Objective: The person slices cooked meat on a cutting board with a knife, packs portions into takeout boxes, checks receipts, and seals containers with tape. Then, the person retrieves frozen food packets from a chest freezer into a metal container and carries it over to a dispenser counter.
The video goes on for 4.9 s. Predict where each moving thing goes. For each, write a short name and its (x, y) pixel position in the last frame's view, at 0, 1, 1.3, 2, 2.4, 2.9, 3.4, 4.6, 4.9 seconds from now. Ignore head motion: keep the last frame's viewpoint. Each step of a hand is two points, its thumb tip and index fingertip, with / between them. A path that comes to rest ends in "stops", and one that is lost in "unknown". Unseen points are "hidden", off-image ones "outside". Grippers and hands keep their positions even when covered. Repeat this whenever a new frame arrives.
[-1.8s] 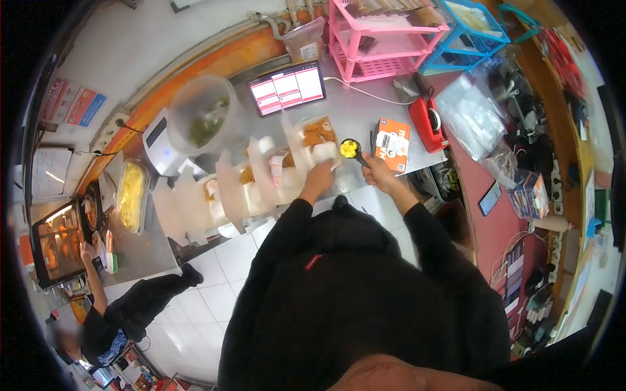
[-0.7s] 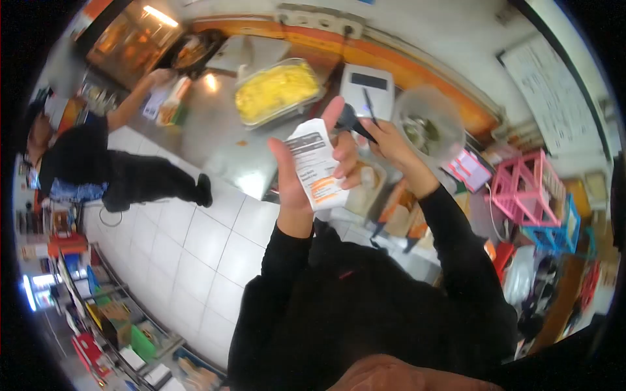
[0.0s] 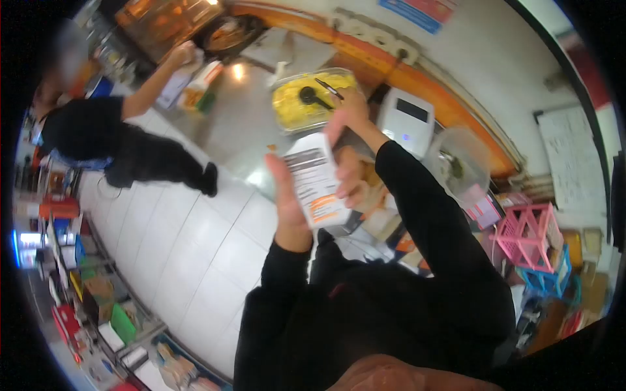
white paper receipt: (317, 181) (465, 293) (506, 297) (516, 301) (513, 293) (515, 295) (495, 276) hidden hidden
black pen: (330, 89) (459, 150) (527, 210) (492, 261) (529, 293) (518, 284) hidden hidden hidden
small green sauce packet: hidden hidden (512, 215) (463, 273) hidden hidden hidden hidden hidden
left hand: (259, 159)/(332, 114) (449, 292)/(485, 236) (507, 290)/(530, 249) (523, 292)/(532, 269) (522, 281)/(522, 271) (525, 281)/(525, 273) (489, 284)/(488, 276) (364, 339)/(361, 336) (327, 367)/(324, 366)
right hand: (335, 95)/(339, 94) (455, 162)/(458, 155) (513, 217)/(514, 215) (485, 264)/(482, 263) (531, 288)/(525, 286) (513, 286)/(517, 289) (489, 286)/(494, 279) (406, 321)/(407, 318) (332, 346)/(333, 341)

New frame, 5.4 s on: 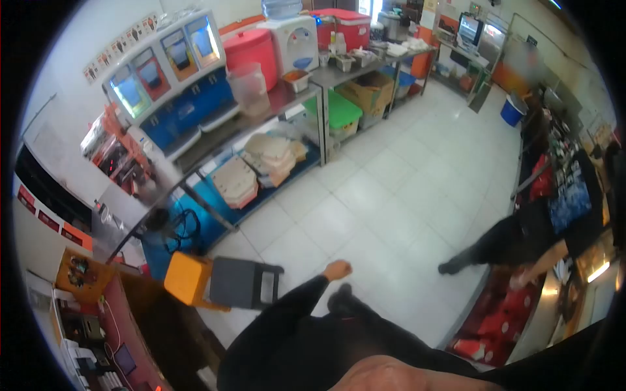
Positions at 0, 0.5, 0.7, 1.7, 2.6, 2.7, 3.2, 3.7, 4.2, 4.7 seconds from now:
steel pan of dark packets: (343, 62) (343, 62) (343, 62) (341, 60) (327, 47) (324, 53) (331, 55) (342, 53) hidden hidden
rectangular steel food pan: hidden hidden hidden hidden (341, 62) (341, 63) (404, 60) (420, 62) (457, 67) (444, 47)
left hand: (349, 274)/(348, 273) (295, 176)/(294, 182) (312, 107)/(311, 112) (339, 63)/(336, 64) (322, 55)/(320, 56) (319, 63)/(317, 64) (315, 73)/(313, 74) (387, 88)/(387, 90) (414, 18)/(412, 16) (405, 14)/(403, 13)
right hand: (408, 341)/(409, 343) (360, 107)/(360, 109) (354, 76)/(354, 77) (349, 60)/(351, 59) (349, 61)/(350, 62) (350, 63)/(351, 64) (412, 60)/(413, 60) (425, 62)/(424, 62) (460, 67)/(461, 68) (448, 46)/(447, 47)

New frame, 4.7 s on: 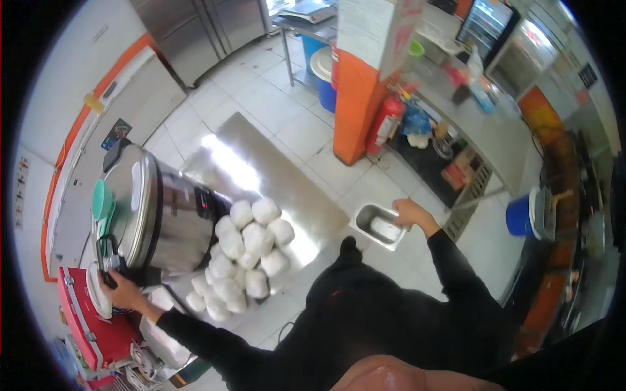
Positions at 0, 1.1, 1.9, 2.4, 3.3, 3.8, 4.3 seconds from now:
rectangular steel food pan: (379, 226) (306, 91) (147, 119) (105, 130) (62, 214) (57, 225) (49, 235)
white chest freezer lid: hidden hidden (60, 188) (60, 188) (60, 188) (58, 194) (48, 194)
left hand: (108, 268)/(99, 272) (172, 162)/(180, 165) (167, 131)/(168, 134) (107, 133)/(104, 139) (63, 213)/(63, 218) (57, 225)/(58, 228) (50, 237)/(50, 239)
right hand: (397, 222)/(398, 214) (310, 86)/(312, 83) (154, 109)/(154, 108) (107, 123)/(108, 123) (70, 187)/(73, 186) (56, 208)/(56, 207) (42, 201)/(43, 198)

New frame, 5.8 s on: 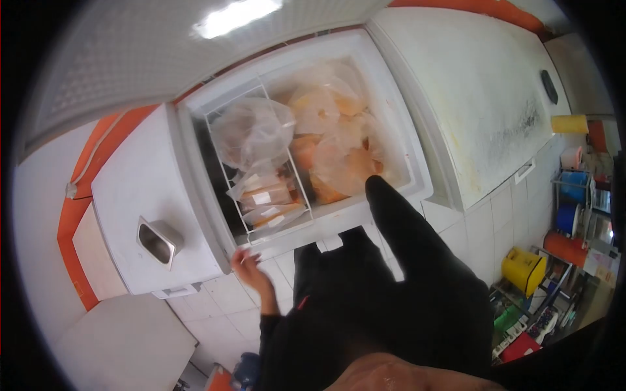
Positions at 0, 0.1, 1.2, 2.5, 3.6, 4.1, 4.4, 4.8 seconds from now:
orange frozen food packet: hidden hidden hidden hidden (221, 236) (159, 242) stops
left hand: (247, 254)/(241, 249) (293, 215)/(291, 210) (298, 196)/(299, 172) (187, 245)/(181, 242) (182, 254)/(172, 248) (148, 240)/(149, 242) (155, 245)/(150, 246) (222, 264)/(213, 261)
right hand: (339, 167)/(346, 164) (329, 180)/(334, 177) (335, 169)/(335, 164) (356, 152)/(363, 147) (221, 255)/(211, 226) (328, 174)/(326, 164) (361, 158)/(358, 152) (355, 152)/(356, 148)

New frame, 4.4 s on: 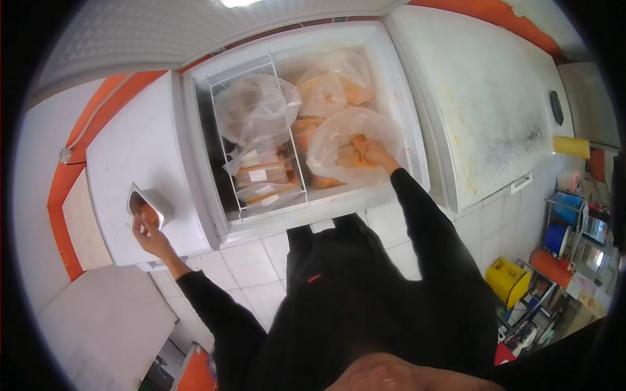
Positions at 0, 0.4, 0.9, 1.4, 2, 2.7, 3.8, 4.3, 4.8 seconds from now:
orange frozen food packet: hidden hidden (291, 185) (137, 216) (146, 217) hidden hidden hidden hidden
orange frozen food packet: hidden hidden (313, 170) (210, 209) (131, 219) (145, 213) (145, 213) (145, 213) hidden
orange frozen food packet: hidden hidden hidden hidden hidden hidden (352, 151) (174, 233) (139, 222)
orange frozen food packet: hidden hidden hidden hidden hidden hidden hidden (205, 224) (130, 214)
left hand: (144, 213)/(139, 214) (212, 238)/(203, 234) (293, 196)/(280, 178) (137, 221)/(131, 224) (132, 220)/(132, 224) (177, 265)/(170, 265) (250, 224)/(241, 215) (158, 241)/(162, 230) (135, 229)/(133, 227)
right hand: (363, 147)/(360, 141) (357, 140)/(359, 137) (317, 177)/(311, 164) (202, 215)/(200, 209) (316, 153)/(316, 142) (365, 153)/(364, 147) (357, 164)/(356, 153) (190, 260)/(180, 237) (127, 224)/(125, 209)

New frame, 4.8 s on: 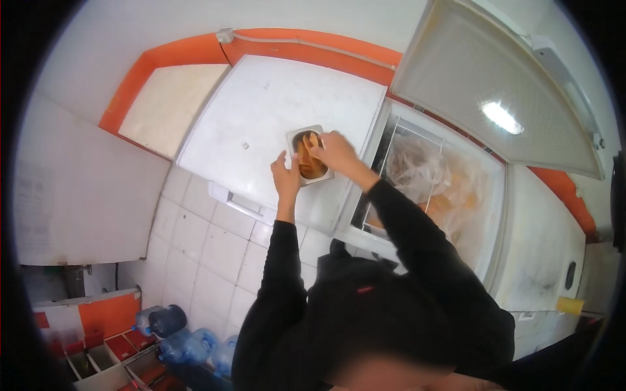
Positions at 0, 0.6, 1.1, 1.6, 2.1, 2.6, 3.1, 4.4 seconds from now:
rectangular steel food pan: (309, 155) (364, 213) (458, 322) (501, 351) (515, 389) (526, 388) outside outside
white chest freezer lid: (494, 93) (501, 108) (487, 257) (534, 385) hidden hidden hidden hidden
orange frozen food packet: (314, 143) (377, 204) stops
left hand: (298, 157)/(286, 153) (351, 224)/(358, 211) (445, 331)/(453, 326) (501, 361)/(507, 356) outside/(519, 390) outside/(528, 390) outside outside
right hand: (316, 146)/(321, 135) (570, 112)/(583, 103) (462, 308)/(464, 299) (524, 389)/(530, 385) outside outside outside unknown

